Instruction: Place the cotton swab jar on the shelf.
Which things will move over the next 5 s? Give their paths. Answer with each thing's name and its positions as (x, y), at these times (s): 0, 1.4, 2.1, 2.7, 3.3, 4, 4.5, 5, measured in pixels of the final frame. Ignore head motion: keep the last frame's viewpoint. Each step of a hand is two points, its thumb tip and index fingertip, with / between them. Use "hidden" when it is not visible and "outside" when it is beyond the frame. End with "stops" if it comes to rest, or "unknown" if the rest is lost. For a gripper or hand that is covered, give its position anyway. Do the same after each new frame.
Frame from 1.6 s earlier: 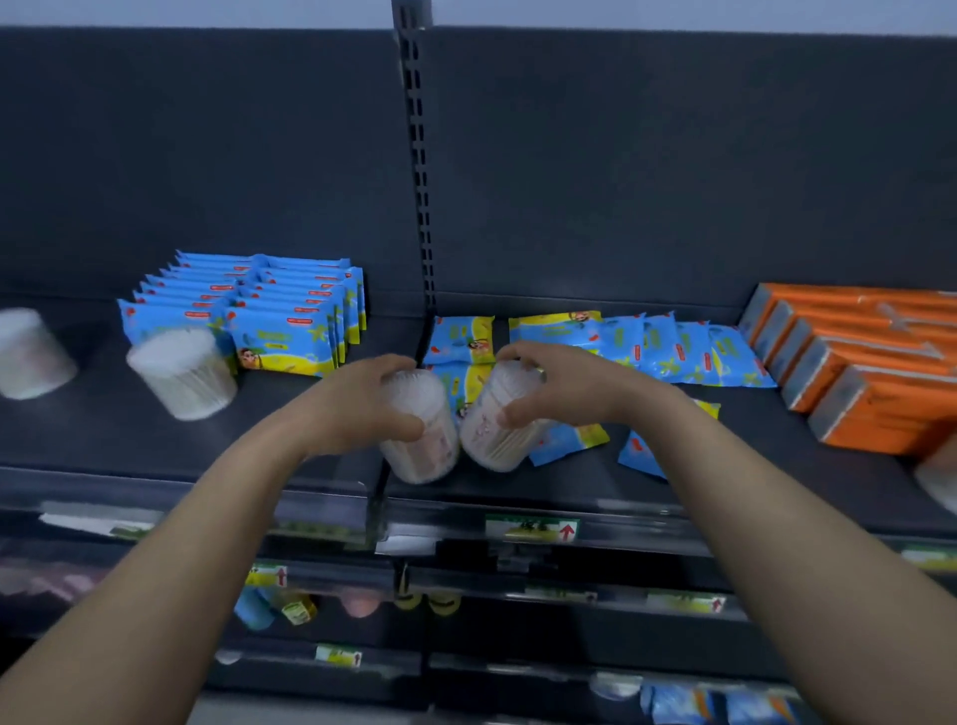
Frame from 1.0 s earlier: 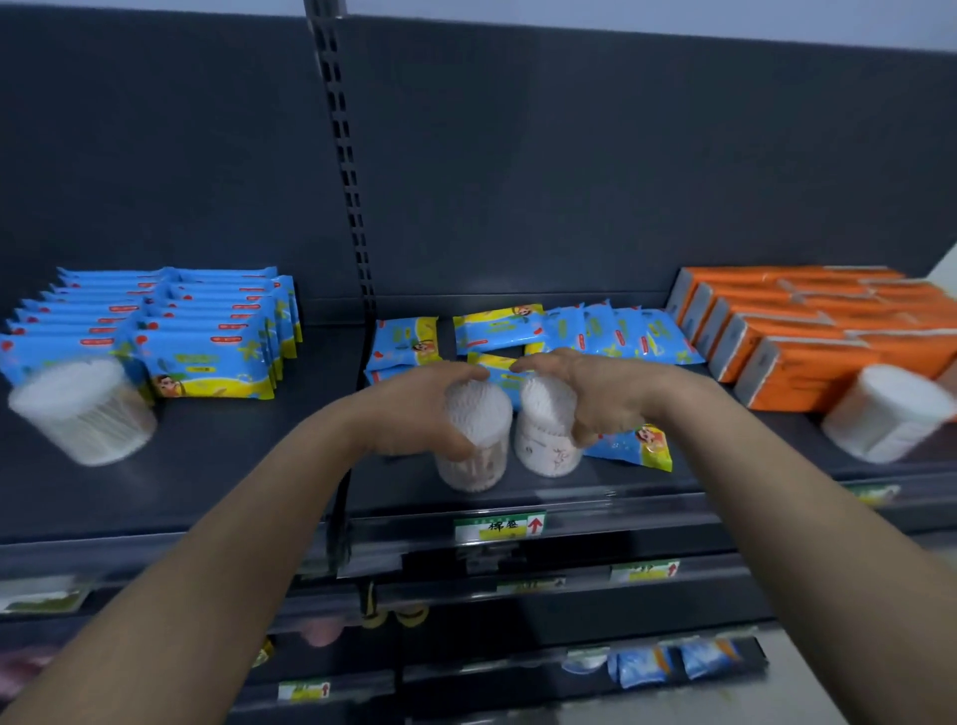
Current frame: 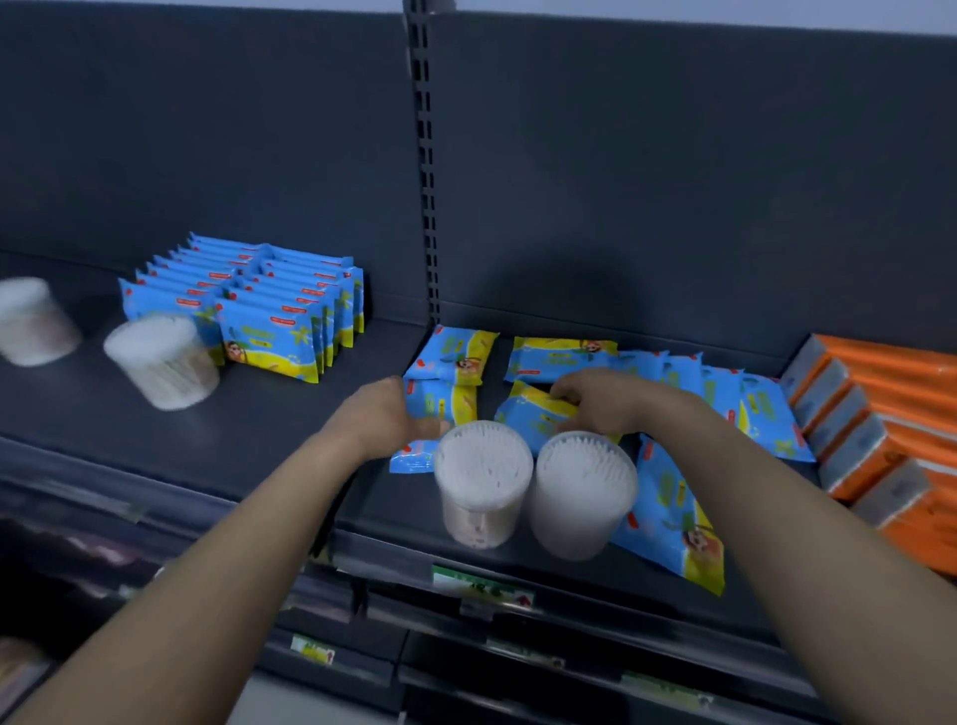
blue and yellow wipes pack: (434, 422) (138, 258) (89, 283) (134, 319) (140, 326) stops
blue and yellow wipes pack: (535, 413) (290, 253) (185, 293) (215, 332) (224, 342) (199, 344) hidden hidden
left hand: (451, 424)/(408, 412) (142, 276)/(123, 266) (89, 293)/(95, 272) (123, 320)/(138, 303) (149, 322)/(152, 296) (79, 281)/(95, 257) outside outside
right hand: (549, 427)/(550, 394) (320, 243)/(306, 214) (252, 291)/(232, 255) (268, 332)/(269, 307) (269, 341)/(292, 316) (175, 254)/(196, 238) outside outside

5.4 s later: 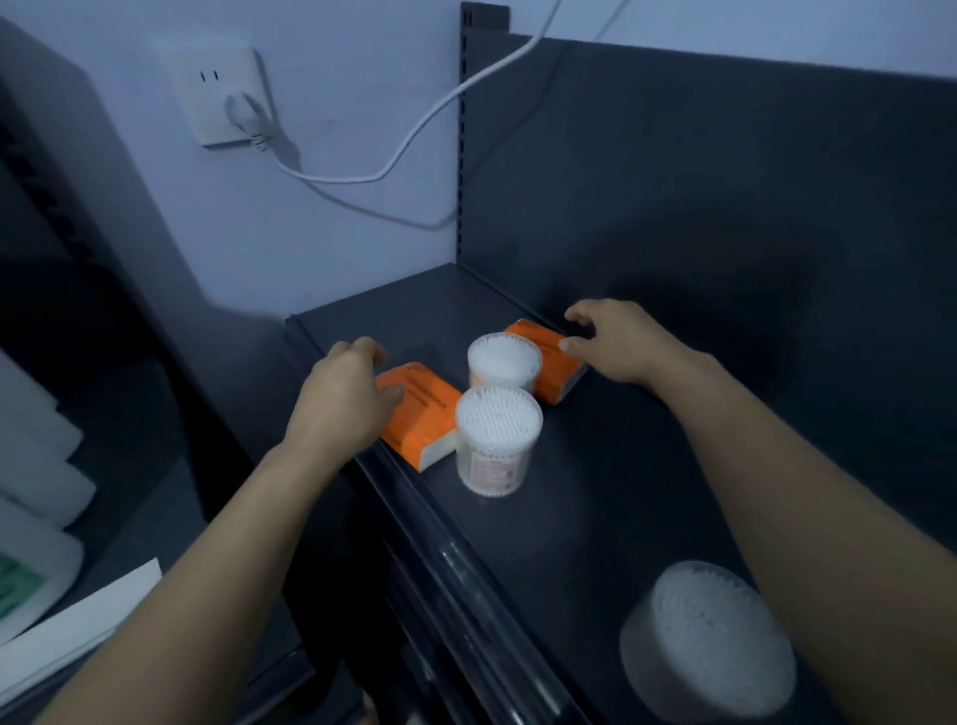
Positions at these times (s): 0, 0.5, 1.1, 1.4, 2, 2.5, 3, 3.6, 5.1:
orange cotton tissue pack: (419, 414) (423, 409) (421, 411) (389, 363) outside hidden hidden hidden hidden
orange cotton tissue pack: (549, 359) (544, 357) (582, 301) (582, 290) hidden hidden hidden hidden hidden
left hand: (401, 380)/(381, 354) (439, 416)/(364, 391) (439, 424)/(366, 373) (381, 357)/(335, 319) unknown
right hand: (563, 341)/(570, 311) (535, 381)/(549, 339) (595, 314)/(621, 275) (579, 280)/(627, 245) unknown

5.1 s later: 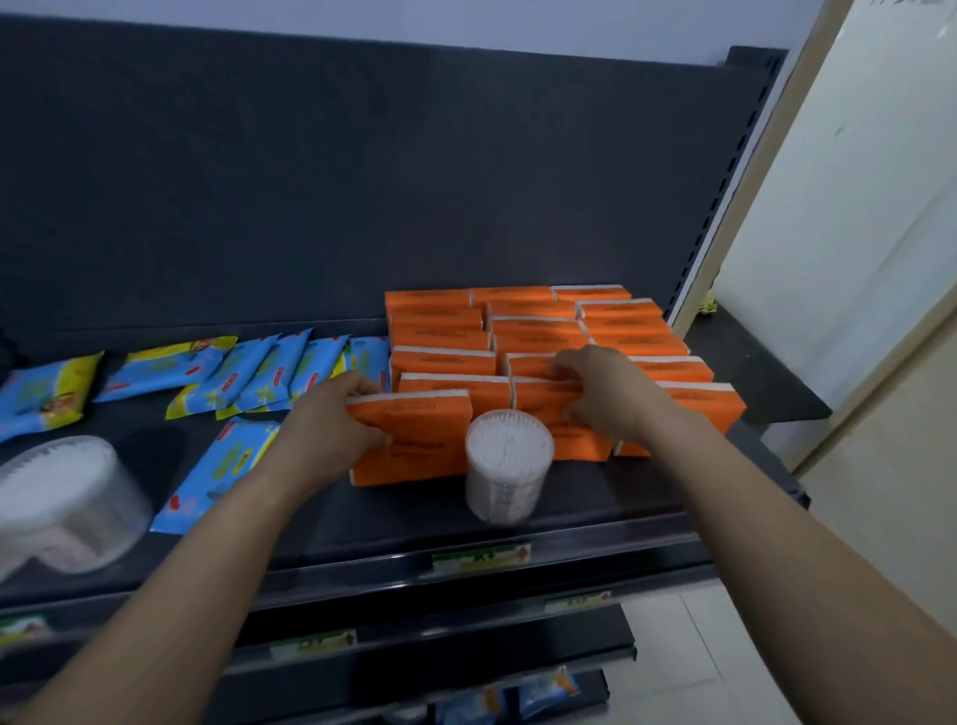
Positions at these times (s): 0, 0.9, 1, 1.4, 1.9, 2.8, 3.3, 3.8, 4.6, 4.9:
clear cotton swab jar: (507, 465) (546, 450) (562, 447) (555, 445) (438, 424) (52, 355) (83, 414) (103, 422) stops
blue and yellow wipes pack: (45, 395) (45, 395) (45, 395) (45, 395) (45, 395) (45, 395) (45, 395) (41, 394) outside outside
blue and yellow wipes pack: (165, 368) (165, 368) (165, 368) (165, 368) (165, 368) (165, 368) (165, 368) (161, 367) (164, 373) (136, 378)
orange cotton tissue pack: (410, 437) (445, 446) (460, 444) (455, 444) (471, 441) (471, 441) hidden hidden hidden hidden
orange cotton tissue pack: (562, 419) (616, 448) (616, 448) (616, 448) (616, 448) hidden hidden hidden hidden hidden
left hand: (389, 440)/(388, 402) (429, 450)/(416, 413) (441, 442)/(422, 406) (434, 445)/(411, 401) (310, 450)/(309, 425) outside outside (49, 384)/outside outside outside
right hand: (572, 403)/(545, 363) (534, 441)/(518, 382) (544, 438)/(531, 379) (535, 434)/(516, 374) (407, 429)/(406, 355) outside/(49, 280) outside/(51, 374) (150, 368)/(187, 335) (161, 380)/(215, 339) (129, 391)/(180, 360)

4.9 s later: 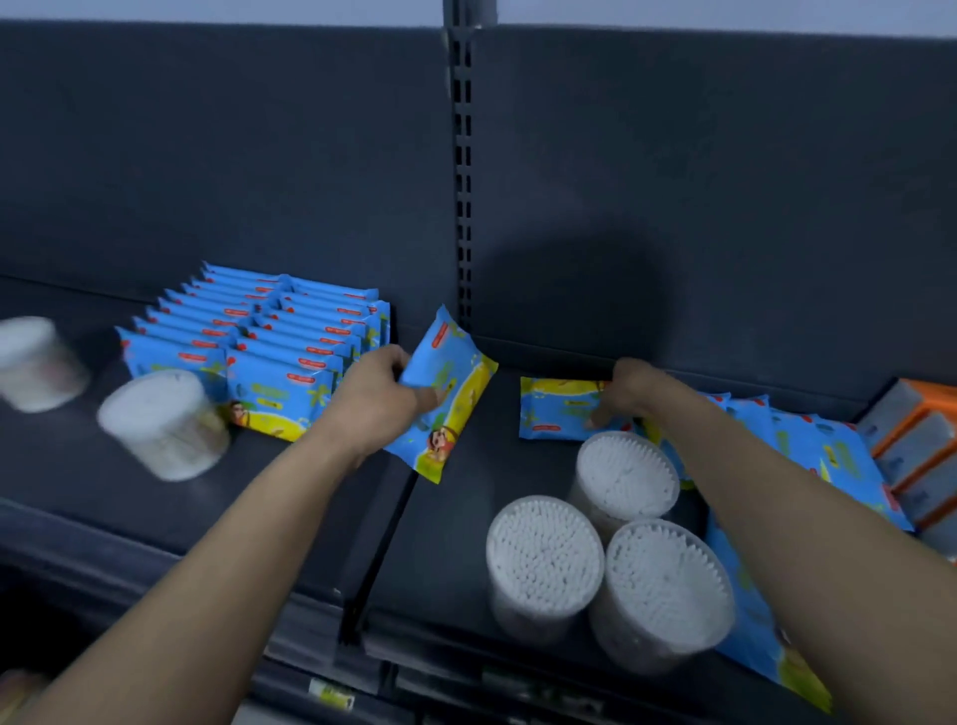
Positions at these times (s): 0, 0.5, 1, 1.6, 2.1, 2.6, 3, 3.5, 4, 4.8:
clear cotton swab jar: (165, 425) (165, 425) (165, 425) (165, 425) (165, 425) (165, 425) (165, 425) (165, 425) (165, 442) (296, 485)
clear cotton swab jar: (36, 363) (36, 363) (36, 363) (36, 363) (36, 363) (36, 363) (36, 363) (36, 363) (52, 363) (166, 428)
blue and yellow wipes pack: (441, 393) (323, 326) (37, 287) (70, 376) (142, 382) (167, 383) (162, 386) (146, 440) stops
blue and yellow wipes pack: (571, 408) (492, 278) (250, 253) (232, 350) (246, 410) (254, 401) (250, 406) (238, 476) stops
left hand: (444, 390)/(423, 384) (325, 326)/(305, 324) (49, 279)/(44, 279) (78, 376)/(72, 361) (148, 380)/(136, 355) (162, 380)/(160, 340) (159, 383)/(159, 341) (50, 326)/(58, 304) (36, 350)/(41, 308) (82, 418)/(188, 352)
right hand: (581, 427)/(613, 399) (490, 290)/(495, 272) (248, 274)/(281, 247) (198, 330)/(199, 303) (245, 388)/(227, 371) (248, 380)/(245, 369) (247, 379)/(250, 364) (133, 354)/(170, 351) (89, 448)/(178, 379) (221, 468)/(316, 405)

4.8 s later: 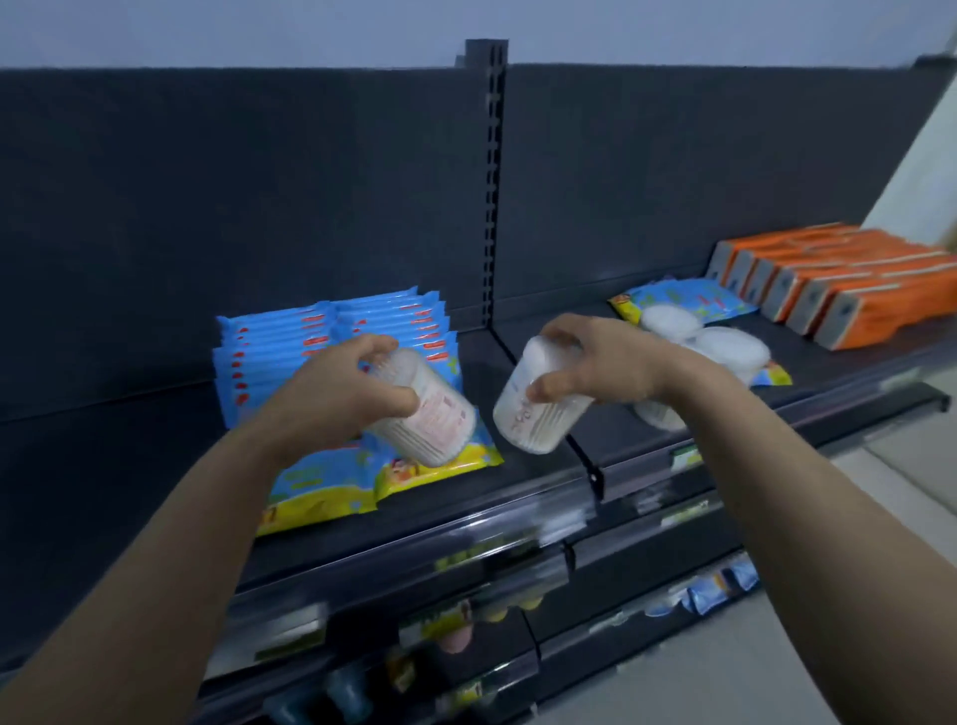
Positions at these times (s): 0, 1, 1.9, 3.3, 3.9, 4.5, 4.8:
clear cotton swab jar: (541, 396) (620, 275) (613, 341) hidden (612, 341) stops
clear cotton swab jar: (420, 408) (570, 334) (618, 386) hidden (615, 395) stops
blue and yellow wipes pack: (637, 303) hidden hidden (639, 316) (632, 270) (555, 226) (443, 265)
blue and yellow wipes pack: hidden hidden (740, 275) (716, 292) (733, 249) (643, 228) (560, 247)
left hand: (413, 397)/(414, 339) (566, 344)/(566, 299) (634, 404)/(601, 339) (669, 310)/(637, 307) (647, 259)/(627, 250) (553, 222)/(545, 215) (450, 266)/(429, 257)
right hand: (525, 387)/(534, 334) (630, 282)/(612, 238) (631, 350)/(573, 325) (688, 289)/(688, 269) (723, 245)/(731, 252) (621, 229)/(617, 225) (518, 255)/(513, 246)

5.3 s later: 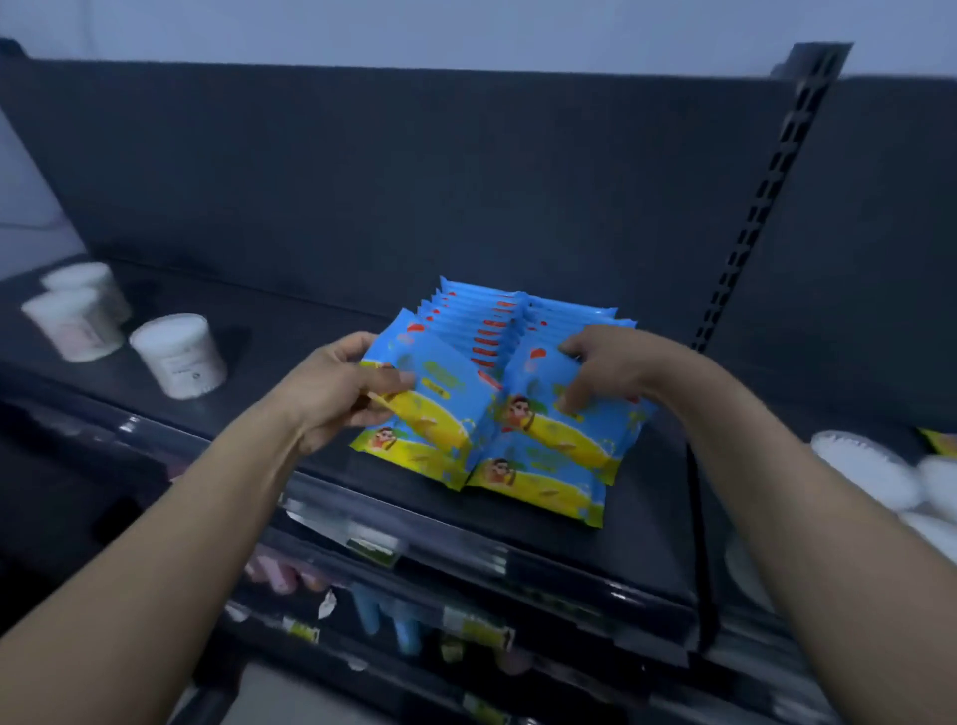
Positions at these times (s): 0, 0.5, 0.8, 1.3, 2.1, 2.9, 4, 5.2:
blue and yellow wipes pack: (407, 453) (407, 453) (407, 453) (407, 453) (443, 387) (445, 377) hidden hidden
blue and yellow wipes pack: (538, 481) (538, 481) (538, 481) (538, 481) (548, 405) (553, 406) hidden hidden
blue and yellow wipes pack: (426, 384) (416, 424) (423, 441) (421, 447) (436, 400) (440, 394) (445, 390) hidden
blue and yellow wipes pack: (573, 404) (532, 449) (536, 451) (541, 461) (525, 415) (526, 416) (515, 409) hidden
left hand: (413, 383)/(403, 355) (401, 425)/(404, 401) (405, 442)/(412, 385) (415, 457)/(433, 401) (414, 402)/(424, 350) (427, 406)/(426, 343) (445, 390)/(432, 321) outside
right hand: (557, 405)/(555, 385) (542, 438)/(540, 389) (538, 461)/(536, 383) (532, 472)/(540, 417) (530, 417)/(533, 361) (561, 413)/(567, 365) (545, 400)/(573, 358) outside

